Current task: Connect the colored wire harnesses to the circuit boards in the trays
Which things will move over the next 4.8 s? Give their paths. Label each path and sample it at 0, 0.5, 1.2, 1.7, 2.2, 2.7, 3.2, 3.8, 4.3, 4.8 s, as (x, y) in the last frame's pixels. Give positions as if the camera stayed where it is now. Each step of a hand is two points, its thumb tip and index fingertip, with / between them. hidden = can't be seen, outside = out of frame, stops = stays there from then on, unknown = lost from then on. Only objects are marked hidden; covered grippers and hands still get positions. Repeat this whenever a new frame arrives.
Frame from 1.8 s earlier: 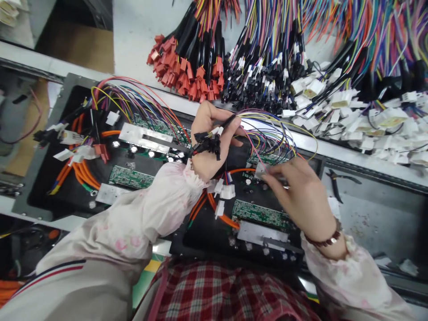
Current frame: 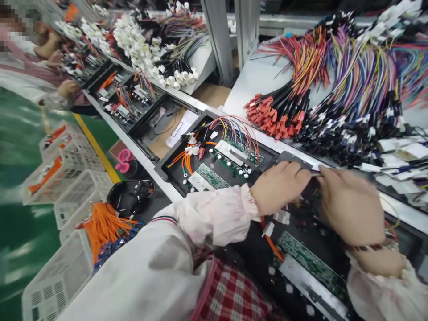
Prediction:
wire harness with black connectors: (314, 177) (313, 180) (299, 164) stops
wire harness with red connector: hidden hidden outside (292, 167) (289, 179) (270, 156) (271, 158) (269, 156) (272, 155) (268, 154)
left hand: (294, 178)/(298, 182) (297, 209)/(304, 196) (327, 31)/(323, 41) (314, 173)/(298, 163) (309, 194)/(290, 177) (292, 166)/(271, 155) (292, 163)/(271, 156) (292, 161)/(270, 154) stops
right hand: (320, 181)/(319, 165) (342, 184)/(345, 164) (413, 184)/(417, 162) (378, 257)/(384, 231) (311, 201)/(308, 205) (381, 249)/(375, 248) (362, 225)/(363, 224) (360, 232)/(364, 234) (374, 227)/(373, 222) (359, 221)/(357, 220)

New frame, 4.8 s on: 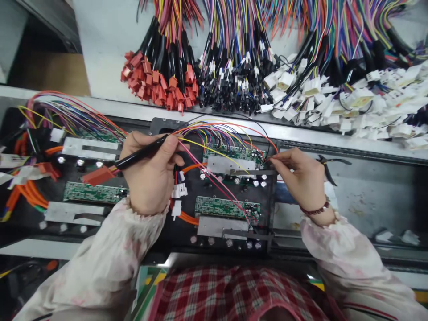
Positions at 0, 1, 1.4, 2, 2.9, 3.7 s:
left hand: (186, 138)/(156, 143) (173, 137)/(151, 147) (168, 136)/(147, 148) (170, 135)/(149, 145) (175, 133)/(154, 143) (174, 134)/(151, 140)
right hand: (274, 162)/(273, 161) (215, 152)/(211, 152) (211, 153)/(211, 154) (236, 178)/(235, 173) (254, 167)/(255, 167) (253, 158)/(251, 156)

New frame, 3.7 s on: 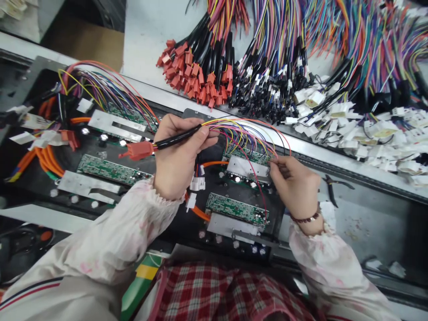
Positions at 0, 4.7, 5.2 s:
left hand: (216, 128)/(191, 129) (133, 140)/(122, 130) unknown

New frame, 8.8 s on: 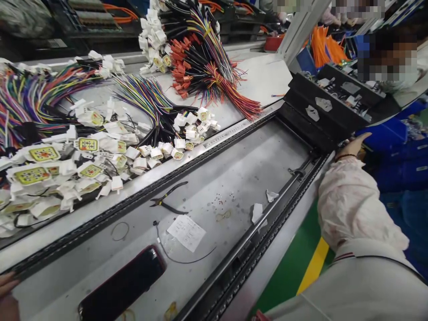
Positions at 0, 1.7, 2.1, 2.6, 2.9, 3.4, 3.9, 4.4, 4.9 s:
black tray with circuit boards: hidden (262, 168) (151, 291) outside outside outside outside outside hidden

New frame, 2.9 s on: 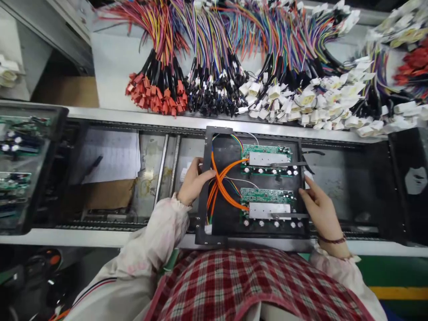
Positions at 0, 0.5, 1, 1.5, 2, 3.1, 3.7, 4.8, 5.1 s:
black tray with circuit boards: (254, 189) (253, 187) (245, 183) (232, 192) (238, 194) (242, 186) stops
wire harness with white connectors: hidden hidden hidden hidden hidden (224, 97) (226, 138) (216, 139) (216, 139)
left hand: (218, 170)/(209, 164) (219, 169)/(210, 163) (208, 170)/(202, 159) (201, 164)/(189, 153) (227, 146)/(229, 132) (250, 112)/(246, 102) (244, 143)/(224, 137) (224, 137)/(208, 140) (225, 136)/(207, 139)
right hand: (299, 190)/(301, 177) (301, 189)/(305, 177) (292, 188)/(296, 175) (300, 176)/(293, 170) (280, 56)/(269, 55) (287, 160)/(278, 161) (255, 156)/(253, 159) (245, 142)/(243, 142) (245, 141)/(243, 142)

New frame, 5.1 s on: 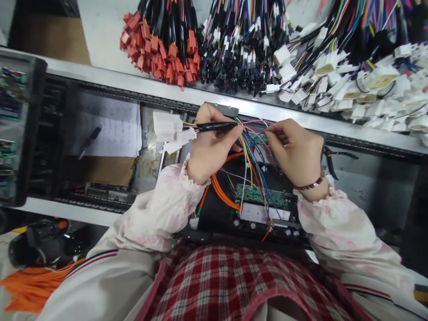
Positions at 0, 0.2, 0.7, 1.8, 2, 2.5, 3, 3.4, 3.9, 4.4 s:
left hand: (248, 126)/(222, 126) (249, 126)/(224, 124) (245, 125)/(216, 122) (245, 124)/(216, 124) (242, 125)/(217, 126) (241, 123)/(216, 122) (241, 119)/(219, 121) (241, 118)/(218, 120) (240, 118)/(216, 120) (238, 119)/(214, 121)
right hand: (269, 135)/(266, 135) (268, 135)/(265, 134) (272, 137)/(267, 136) (259, 137)/(255, 134) (257, 134)/(252, 132) (279, 143)/(277, 144) (269, 138)/(269, 137) (268, 138)/(269, 137) (267, 139)/(266, 138) (264, 140)/(263, 139)

